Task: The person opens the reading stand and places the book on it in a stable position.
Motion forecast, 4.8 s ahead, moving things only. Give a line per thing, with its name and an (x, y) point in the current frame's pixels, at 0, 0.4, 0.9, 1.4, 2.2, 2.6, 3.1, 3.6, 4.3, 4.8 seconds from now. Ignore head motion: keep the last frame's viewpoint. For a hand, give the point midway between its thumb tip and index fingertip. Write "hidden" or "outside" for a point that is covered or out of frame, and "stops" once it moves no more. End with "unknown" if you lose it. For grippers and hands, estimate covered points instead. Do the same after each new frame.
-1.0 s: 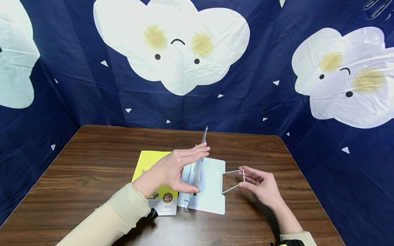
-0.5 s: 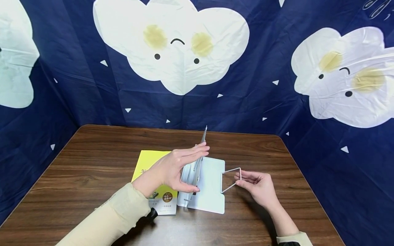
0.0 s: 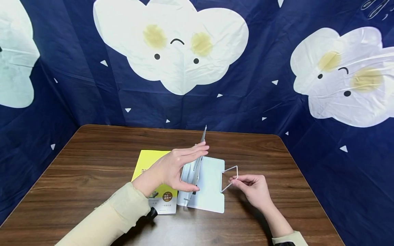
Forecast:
light blue folding reading stand: (201, 176) (201, 176) (201, 177) (202, 176) (206, 176) (208, 176) (209, 176) stops
right hand: (228, 182) (224, 183) (221, 182) (217, 181) (217, 180) (218, 180) (219, 182) stops

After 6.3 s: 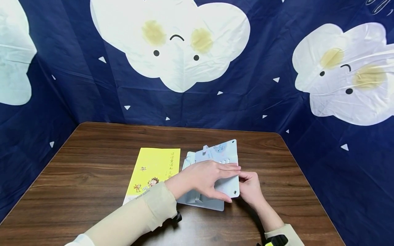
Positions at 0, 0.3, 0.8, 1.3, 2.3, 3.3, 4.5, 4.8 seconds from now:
left hand: (232, 189) (231, 188) (228, 185) (221, 180) (211, 160) (218, 144) (211, 145) (208, 146)
right hand: (225, 178) (226, 179) (228, 179) (230, 180) (232, 190) (230, 193) (238, 191) (240, 190)

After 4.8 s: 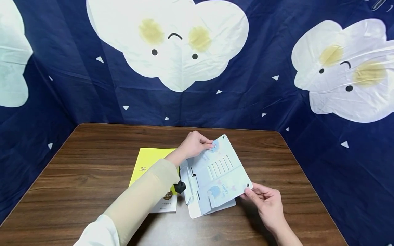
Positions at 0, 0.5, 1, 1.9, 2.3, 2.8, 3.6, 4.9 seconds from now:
left hand: (208, 145) (206, 145) (202, 147) (197, 149) (195, 149) (193, 151) (190, 154) (186, 158)
right hand: (240, 189) (243, 185) (245, 181) (246, 174) (246, 171) (246, 167) (245, 162) (240, 153)

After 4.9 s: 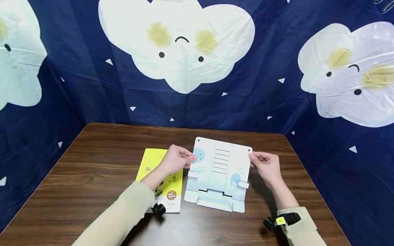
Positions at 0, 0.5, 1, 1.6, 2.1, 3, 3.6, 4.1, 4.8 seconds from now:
left hand: (190, 159) (190, 161) (189, 162) (189, 162) (189, 162) (186, 163) (160, 161) (138, 164) (130, 171)
right hand: (245, 155) (244, 154) (243, 153) (242, 152) (242, 152) (244, 152) (223, 165) (186, 188) (174, 196)

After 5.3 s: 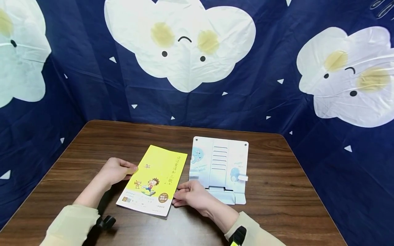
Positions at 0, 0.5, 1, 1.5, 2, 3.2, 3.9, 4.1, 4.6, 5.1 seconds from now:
yellow children's book: (156, 179) (153, 182) (152, 180) (150, 178) (147, 178) (161, 159) (181, 142) (187, 139) (200, 134) (211, 134)
left hand: (130, 171) (129, 172) (127, 172) (125, 171) (122, 170) (131, 155) (150, 141) (156, 138) (169, 134) (182, 132)
right hand: (169, 193) (166, 195) (166, 195) (164, 190) (163, 189) (178, 171) (199, 153) (205, 149) (217, 144) (227, 142)

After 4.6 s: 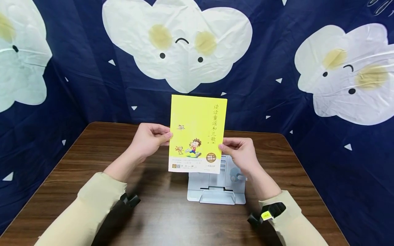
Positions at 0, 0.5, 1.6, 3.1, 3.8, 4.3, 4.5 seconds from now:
yellow children's book: (197, 135) (208, 134) (220, 137) (220, 146) (219, 154) (219, 158) (218, 159)
left hand: (166, 135) (179, 133) (192, 136) (194, 143) (193, 151) (193, 155) (192, 156)
right hand: (214, 144) (224, 142) (235, 145) (235, 154) (235, 161) (235, 164) (234, 165)

